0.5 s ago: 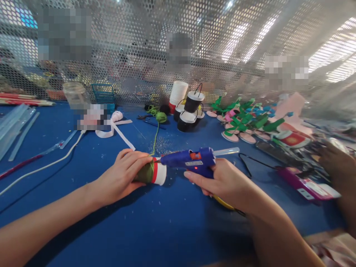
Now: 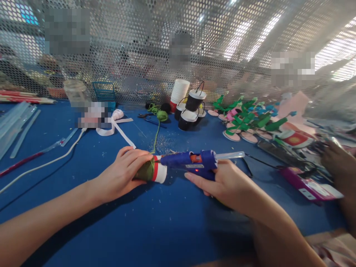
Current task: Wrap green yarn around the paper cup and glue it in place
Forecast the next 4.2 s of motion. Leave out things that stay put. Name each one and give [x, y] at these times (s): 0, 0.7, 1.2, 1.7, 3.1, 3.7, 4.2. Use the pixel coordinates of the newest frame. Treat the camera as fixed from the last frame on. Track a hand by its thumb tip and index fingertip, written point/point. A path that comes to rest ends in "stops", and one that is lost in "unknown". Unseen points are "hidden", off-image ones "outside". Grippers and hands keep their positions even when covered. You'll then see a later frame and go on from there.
left hand: [144, 178]/[154, 159] [144, 177]/[154, 160] [144, 178]/[154, 160] [145, 178]/[155, 161] [147, 177]/[158, 165] [145, 180]/[155, 163] [144, 180]/[154, 163]
right hand: [186, 175]/[194, 183] [189, 179]/[194, 180] [188, 174]/[188, 177] [188, 173]/[192, 179] [187, 172]/[204, 186] [189, 180]/[197, 183] [191, 181]/[197, 182]

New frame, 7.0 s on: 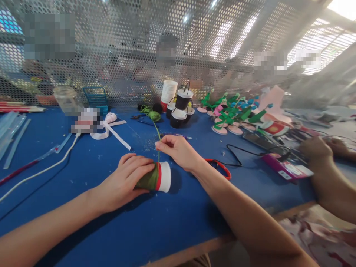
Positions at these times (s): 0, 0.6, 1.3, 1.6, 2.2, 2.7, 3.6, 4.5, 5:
yarn-wrapped paper cup: [155, 177] [157, 177] [157, 178] [154, 179] [155, 180] [158, 181] [156, 182] [152, 175] [148, 168]
blue hot glue gun: [178, 137] [178, 137] [178, 137] [178, 137] [178, 137] [178, 137] [173, 135] [185, 129] [187, 145]
green yarn strand: [159, 139] [155, 139] [154, 139] [154, 139] [154, 139] [152, 139] stops
left hand: [148, 185]/[155, 168] [149, 183]/[157, 172] [146, 181]/[157, 170] [148, 187]/[156, 164] [149, 184]/[159, 170] [150, 184]/[159, 172] [147, 187]/[158, 173] [141, 175]/[153, 167] [136, 170]/[148, 163]
right hand: [155, 143]/[158, 150] [151, 152]/[156, 158] [151, 154]/[158, 162] [152, 156]/[159, 162] [151, 155]/[158, 161] [149, 157]/[154, 162] [168, 134]/[172, 141] [179, 142]/[180, 144] [177, 159]/[189, 169]

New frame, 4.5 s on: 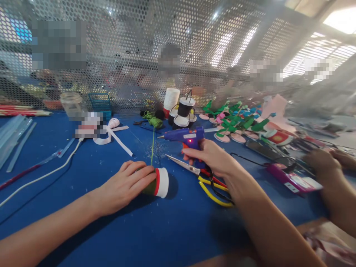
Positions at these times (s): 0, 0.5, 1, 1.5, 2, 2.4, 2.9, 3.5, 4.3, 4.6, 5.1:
yarn-wrapped paper cup: [154, 183] [150, 175] [151, 177] stops
blue hot glue gun: [189, 137] [191, 155] [190, 164] [192, 167] [192, 166] [191, 163] [192, 162] [187, 158] [192, 163] [194, 166] [193, 168]
left hand: [142, 183]/[155, 175] [138, 177]/[151, 170] [138, 179]/[150, 169] [140, 179]/[151, 170] [142, 180]/[152, 173] [142, 179]/[153, 173] [142, 180]/[155, 176] [143, 181]/[155, 177] [141, 180]/[154, 175] stops
right hand: [182, 150]/[183, 151] [181, 167]/[192, 178] [181, 176]/[194, 184] [182, 178]/[191, 183] [186, 181]/[187, 180] [181, 176]/[193, 182] [181, 174]/[198, 184] [181, 173]/[206, 186] [184, 176]/[200, 186] [186, 178]/[197, 184] [187, 179]/[200, 186]

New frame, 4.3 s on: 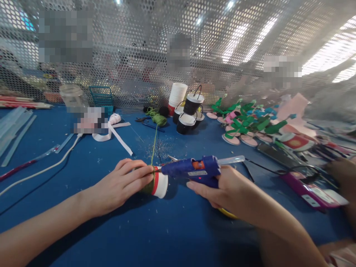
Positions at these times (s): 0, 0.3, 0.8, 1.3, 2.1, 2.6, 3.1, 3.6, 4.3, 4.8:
blue hot glue gun: [197, 168] [199, 172] [198, 174] [199, 170] [192, 163] [195, 165] [200, 173] [198, 168] [201, 143] [183, 140]
right hand: [187, 183]/[205, 195] [189, 185]/[201, 191] [191, 187]/[205, 195] [189, 183]/[195, 184] [184, 177]/[199, 190] [186, 180]/[213, 198] [190, 185]/[205, 192] [186, 185]/[212, 202] [193, 157]/[200, 161] [180, 142]/[186, 149]

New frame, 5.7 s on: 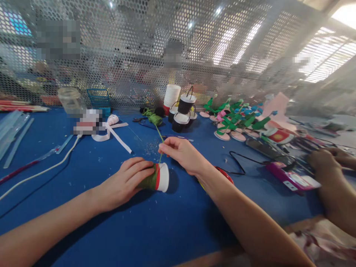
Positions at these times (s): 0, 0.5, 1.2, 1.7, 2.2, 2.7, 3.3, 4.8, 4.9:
yarn-wrapped paper cup: [154, 177] [156, 180] [156, 181] [153, 185] [155, 182] [155, 181] [154, 183] [156, 187] [156, 187]
green yarn strand: [162, 139] [159, 142] [155, 142] [154, 142] [156, 141] [156, 141] stops
left hand: [144, 181]/[155, 171] [143, 183]/[156, 177] [151, 198]/[156, 176] [146, 195]/[151, 175] [149, 189]/[154, 175] [146, 184]/[156, 174] [148, 188]/[157, 171] [145, 189]/[160, 178] [145, 189]/[160, 178]
right hand: [159, 145]/[162, 151] [155, 149]/[159, 156] [152, 159]/[157, 164] [151, 161]/[156, 166] [152, 159]/[157, 164] [151, 158]/[158, 164] [152, 159]/[158, 165] [146, 163]/[149, 168] [145, 162]/[149, 168]

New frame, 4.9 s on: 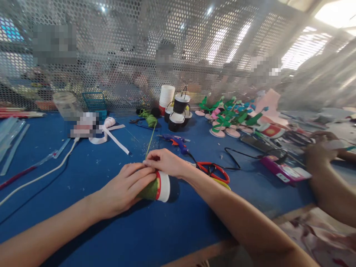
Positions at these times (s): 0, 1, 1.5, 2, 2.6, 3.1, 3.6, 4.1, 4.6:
yarn-wrapped paper cup: [154, 186] [152, 182] [149, 175] [147, 174] [147, 175] [148, 175] stops
blue hot glue gun: [177, 142] [186, 125] [183, 148] [191, 160] [187, 164] [188, 164] [188, 162] [185, 158] [184, 157]
left hand: [144, 189]/[157, 177] [140, 184]/[152, 173] [135, 177]/[149, 169] [135, 177]/[147, 166] [133, 176]/[147, 167] [133, 175]/[148, 167] [137, 176]/[148, 171] [137, 177]/[151, 171] [138, 179]/[150, 173]
right hand: [142, 163]/[147, 168] [184, 138]/[187, 135] [176, 165]/[186, 170] [178, 174]/[184, 177] [176, 176]/[185, 182] [177, 175]/[187, 180] [177, 174]/[186, 179] [175, 170]/[187, 178] [175, 170]/[184, 176]

